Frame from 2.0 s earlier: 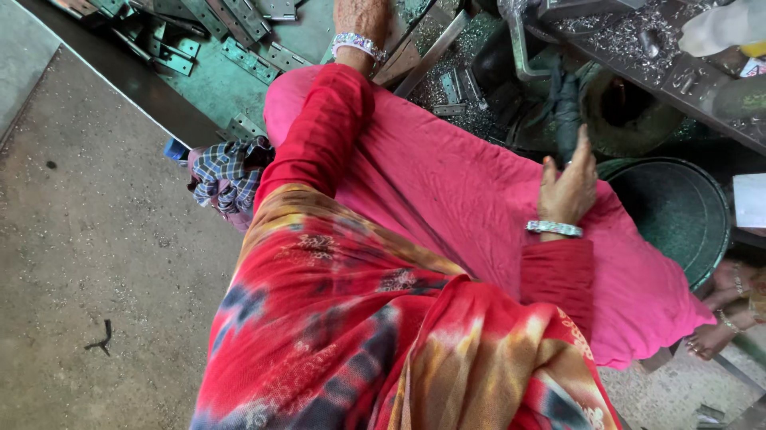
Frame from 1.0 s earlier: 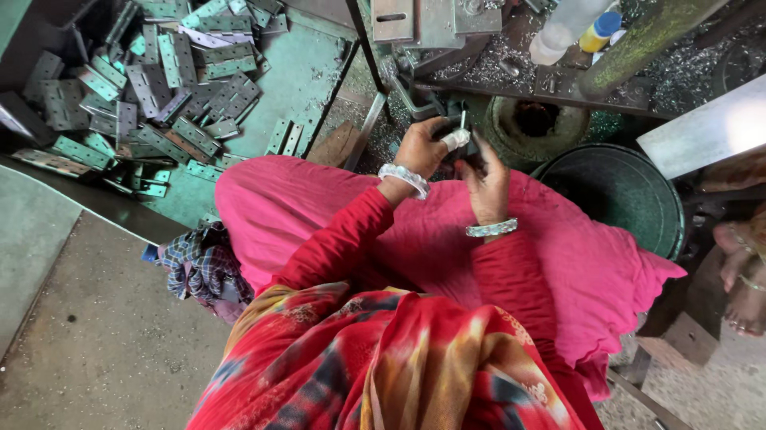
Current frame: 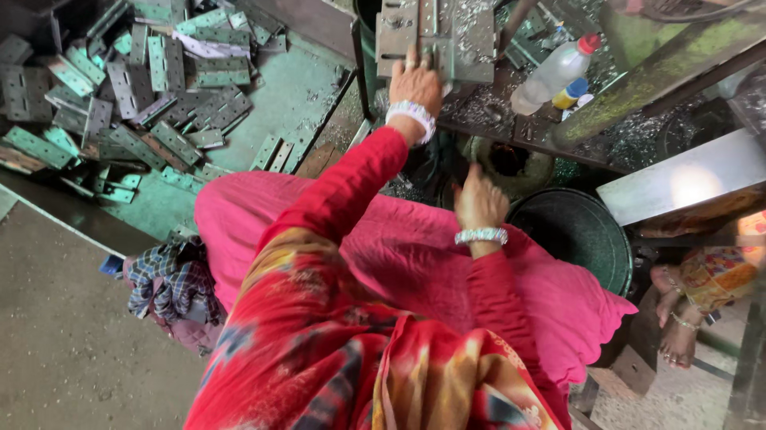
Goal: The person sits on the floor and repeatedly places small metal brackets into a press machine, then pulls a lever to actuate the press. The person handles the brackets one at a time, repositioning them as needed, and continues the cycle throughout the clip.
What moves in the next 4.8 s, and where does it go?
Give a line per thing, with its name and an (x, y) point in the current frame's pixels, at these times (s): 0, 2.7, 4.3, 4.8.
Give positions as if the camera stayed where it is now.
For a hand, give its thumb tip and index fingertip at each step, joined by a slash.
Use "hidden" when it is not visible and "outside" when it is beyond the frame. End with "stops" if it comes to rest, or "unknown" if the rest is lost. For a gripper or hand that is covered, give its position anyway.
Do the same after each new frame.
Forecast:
cloth-wrapped press lever: (455, 162) (448, 174) (454, 153) (455, 144)
left hand: (443, 87)/(430, 82) (428, 82)/(431, 76) unknown
right hand: (455, 187)/(475, 168) (444, 189)/(466, 189) (451, 173)/(478, 164) (453, 164)/(477, 157)

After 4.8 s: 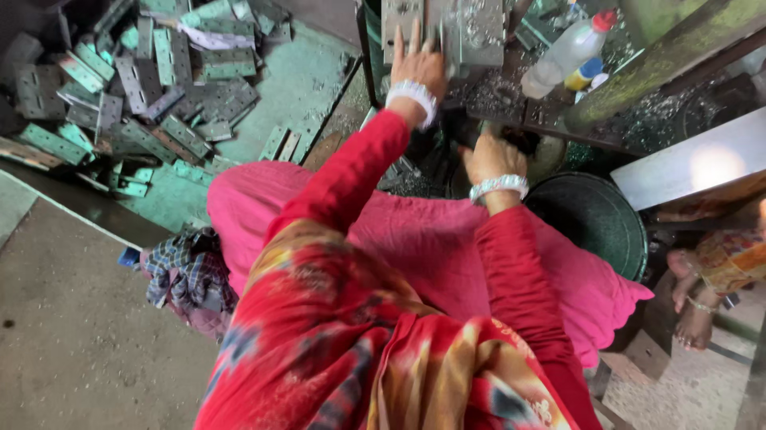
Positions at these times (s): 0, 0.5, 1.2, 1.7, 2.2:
cloth-wrapped press lever: (464, 129) (459, 154) (456, 158) stops
left hand: (446, 66)/(436, 62) (451, 60)/(441, 40) (442, 60)/(440, 47) unknown
right hand: (463, 150)/(486, 142) (455, 170)/(480, 167) (449, 170)/(475, 168) stops

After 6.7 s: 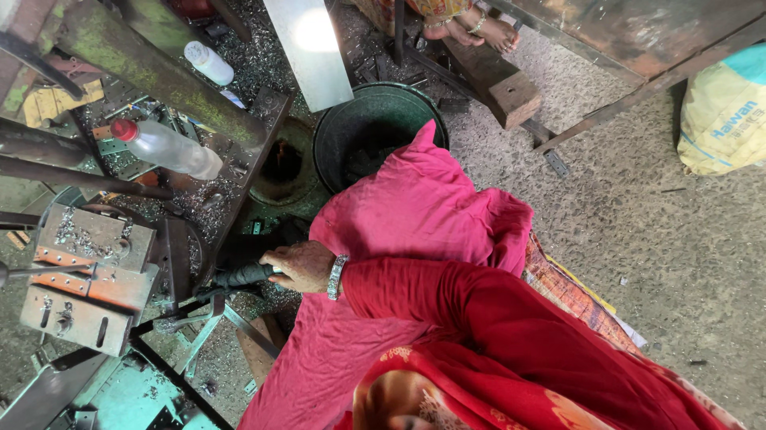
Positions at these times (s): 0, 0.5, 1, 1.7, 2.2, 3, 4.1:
cloth-wrapped press lever: (245, 276) (245, 270) (203, 285) (203, 285) (203, 285) (231, 253) (249, 246)
small metal hinge: hidden outside (172, 420) (170, 416) (173, 418) (153, 253) (130, 258)
right hand: (275, 282)/(265, 263) (274, 269)/(268, 257) outside (126, 343)/(65, 363) (206, 266)/(169, 252) (252, 250)/(241, 233) (271, 252)/(269, 226)

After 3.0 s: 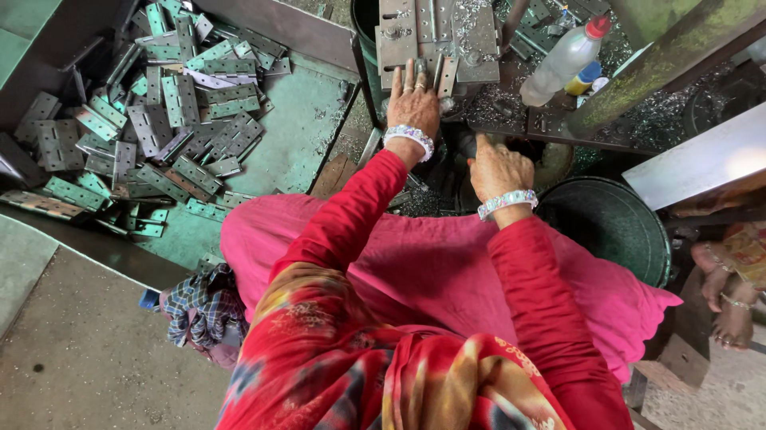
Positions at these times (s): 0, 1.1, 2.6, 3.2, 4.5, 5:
cloth-wrapped press lever: (468, 146) (468, 157) (460, 165) (458, 173) (453, 160) (456, 170)
small metal hinge: (439, 75) (427, 56) (429, 43) (425, 37) hidden (426, 62)
left hand: (447, 98)/(431, 75) (445, 80)/(429, 65) (434, 63)/(427, 47) (431, 65)/(426, 53) (422, 31)/(425, 5) (440, 79)/(423, 42)
right hand: (470, 162)/(482, 146) (464, 176)/(485, 166) (458, 182)/(485, 170) (450, 186)/(475, 186) (452, 180)/(466, 162) (455, 185)/(469, 166)

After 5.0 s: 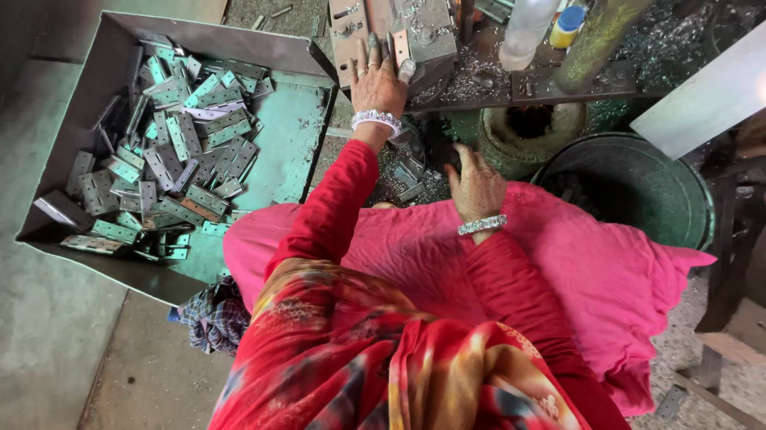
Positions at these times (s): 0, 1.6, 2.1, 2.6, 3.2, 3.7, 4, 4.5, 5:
cloth-wrapped press lever: (443, 153) (454, 154) (456, 153) (457, 143) (468, 155) (479, 147) (483, 150) (477, 151) (459, 156)
small metal hinge: (394, 50) (387, 28) (386, 29) hidden hidden hidden (269, 150) (274, 141) (274, 141)
small metal hinge: hidden hidden hidden hidden hidden hidden hidden (241, 174) (248, 151)
left hand: (411, 64)/(387, 32) (406, 55)/(400, 43) (403, 47)/(395, 37) unknown
right hand: (447, 168)/(458, 145) (448, 172)/(476, 160) (448, 168)/(477, 160) (455, 161)/(483, 153) (466, 171)/(483, 153) (487, 172)/(504, 156) (492, 170)/(508, 155) (483, 174)/(499, 160) (468, 180)/(484, 163)

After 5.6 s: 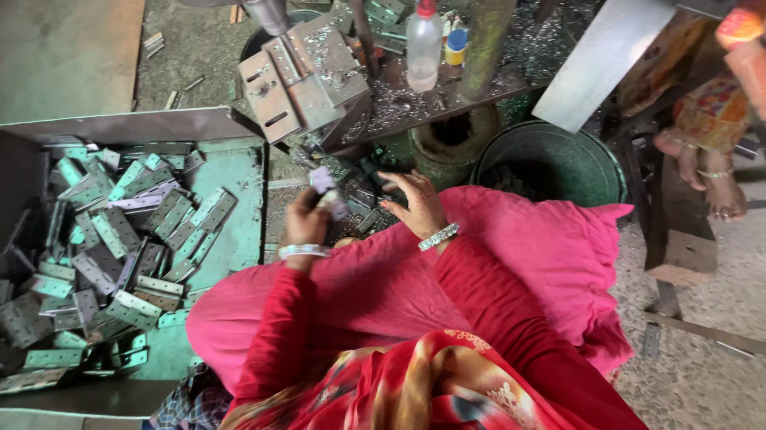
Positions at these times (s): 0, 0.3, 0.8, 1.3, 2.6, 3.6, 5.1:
small metal hinge: (327, 191) (375, 167) (381, 177) (307, 94) (308, 90) hidden (293, 113)
left hand: (329, 194)/(327, 184) (380, 181)/(376, 173) (371, 184)/(366, 171) (311, 105)/(294, 88) (320, 100)/(308, 87) (311, 91)/(297, 79) (316, 143)/(293, 108)
right hand: (381, 206)/(380, 173) (382, 204)/(383, 161) (393, 185)/(387, 156) (390, 197)/(394, 157) (389, 192)/(406, 168) (389, 199)/(408, 176) (384, 182)/(387, 170)

